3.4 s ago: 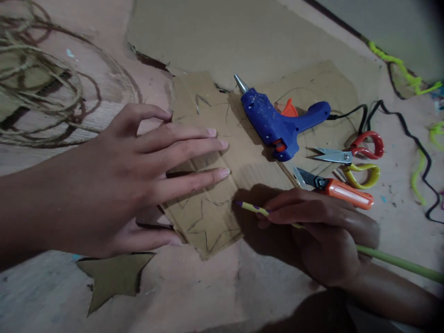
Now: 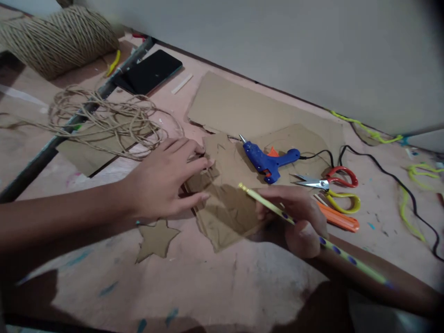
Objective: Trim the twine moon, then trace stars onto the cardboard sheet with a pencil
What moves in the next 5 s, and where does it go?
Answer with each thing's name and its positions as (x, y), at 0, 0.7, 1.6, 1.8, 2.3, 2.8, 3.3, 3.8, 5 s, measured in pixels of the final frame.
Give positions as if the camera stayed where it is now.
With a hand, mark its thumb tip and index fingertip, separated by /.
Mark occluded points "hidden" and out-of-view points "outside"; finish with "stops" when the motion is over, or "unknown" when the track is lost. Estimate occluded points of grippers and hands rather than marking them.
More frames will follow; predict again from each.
yellow-green pencil with purple dots: (321, 241) (301, 186) (290, 194) (293, 187) (293, 185) (294, 186) (294, 189) (293, 187) (290, 181)
cardboard sheet with pencilled stars: (250, 180) (248, 181) (243, 174) stops
left hand: (207, 194)/(210, 168) (201, 208)/(214, 179) (197, 203)/(219, 173) (197, 205)/(219, 173) (198, 203)/(218, 173) (196, 196)/(218, 173) (198, 200)/(219, 173) (198, 198)/(218, 172) (197, 204)/(218, 174)
right hand: (287, 223)/(256, 200) (256, 169)/(241, 182) (255, 185)/(237, 200) (252, 181)/(243, 199) (250, 180)/(243, 201) (248, 185)/(241, 203) (248, 187)/(243, 206) (250, 180)/(243, 198) (248, 180)/(245, 199)

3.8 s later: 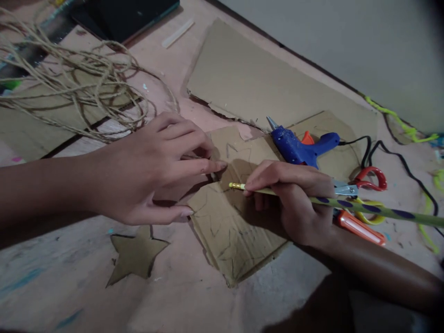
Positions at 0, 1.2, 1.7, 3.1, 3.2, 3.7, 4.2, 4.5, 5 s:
yellow-green pencil with purple dots: (334, 203) (330, 193) (329, 197) (326, 195) (327, 196) (333, 190) (329, 205) (326, 219) (328, 213)
left hand: (195, 201)/(222, 168) (193, 207)/(221, 169) (194, 206)/(220, 168) (192, 206)/(220, 170) (193, 211)/(220, 169) stops
right hand: (265, 182)/(256, 208) (262, 182)/(258, 209) (263, 178)/(252, 204) (259, 184)/(253, 211) (260, 183)/(253, 211) (258, 176)/(249, 200) (261, 183)/(249, 205) (258, 195)/(238, 214) (263, 189)/(244, 211)

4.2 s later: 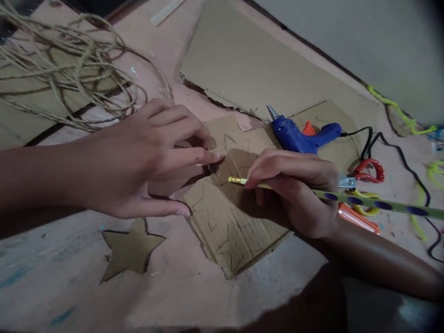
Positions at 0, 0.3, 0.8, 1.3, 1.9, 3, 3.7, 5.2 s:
yellow-green pencil with purple dots: (333, 197) (329, 211) (331, 205) (328, 203) (319, 220) (324, 206) (332, 215) (331, 213)
right hand: (261, 175)/(248, 198) (257, 187)/(236, 207) (262, 182)/(243, 204) (258, 182)/(239, 205) (255, 188)/(241, 214) (256, 184)/(238, 207) (256, 197)/(257, 225) (256, 198)/(260, 227)

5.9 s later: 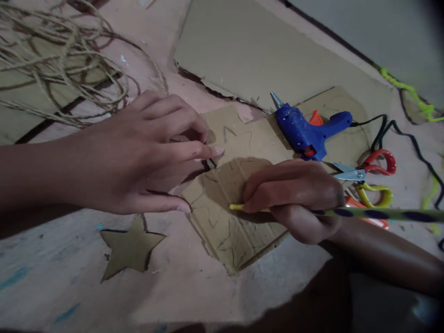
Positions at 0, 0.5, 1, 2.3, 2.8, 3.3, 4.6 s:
yellow-green pencil with purple dots: (340, 212) (341, 210) (364, 183) (345, 175) (329, 106) (413, 273) (335, 217)
cardboard sheet with pencilled stars: (261, 155) (261, 155) (261, 155) (269, 163) (264, 159) (267, 166) (263, 158)
left hand: (188, 203)/(216, 155) (189, 203)/(218, 157) (205, 207)/(217, 158) (198, 154)/(232, 133) (206, 161)/(219, 160) (217, 171)/(205, 174) (201, 179)/(213, 177)
right hand: (255, 200)/(256, 225) (253, 195)/(258, 223) (267, 180)/(264, 210) (286, 144)/(279, 160) (292, 140)/(292, 109) (332, 215)/(300, 213) (263, 202)/(251, 227)

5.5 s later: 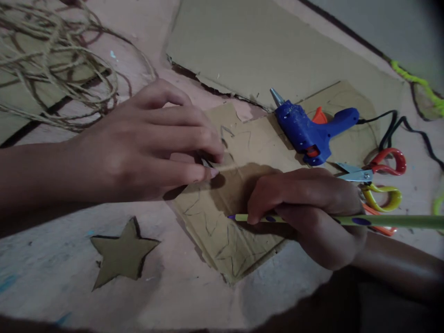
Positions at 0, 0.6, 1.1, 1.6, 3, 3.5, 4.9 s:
yellow-green pencil with purple dots: (341, 220) (340, 214) (334, 219) (346, 211) hidden (326, 201) (344, 246)
left hand: (196, 184)/(209, 178) (196, 178)/(205, 178) (197, 181)/(205, 179) (193, 180)/(208, 177) (195, 189)/(192, 193) (197, 184)/(192, 192) (201, 180)/(196, 190)

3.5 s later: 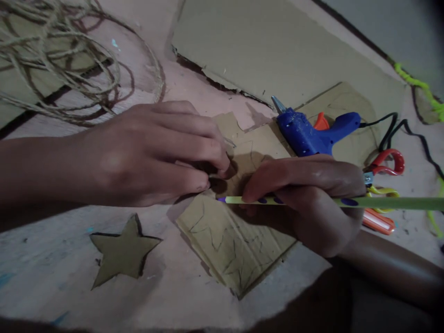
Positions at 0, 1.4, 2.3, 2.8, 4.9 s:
yellow-green pencil with purple dots: (336, 202) (355, 247) (341, 264) (342, 256) (344, 239)
left hand: (201, 181)/(195, 189) (205, 178)/(199, 188) (203, 196)/(201, 196) (201, 199)/(199, 193) (200, 198)/(205, 195)
right hand: (265, 190)/(249, 218) (281, 208)/(259, 225) (289, 228)/(260, 238) (291, 221)/(261, 237) (284, 210)/(259, 226)

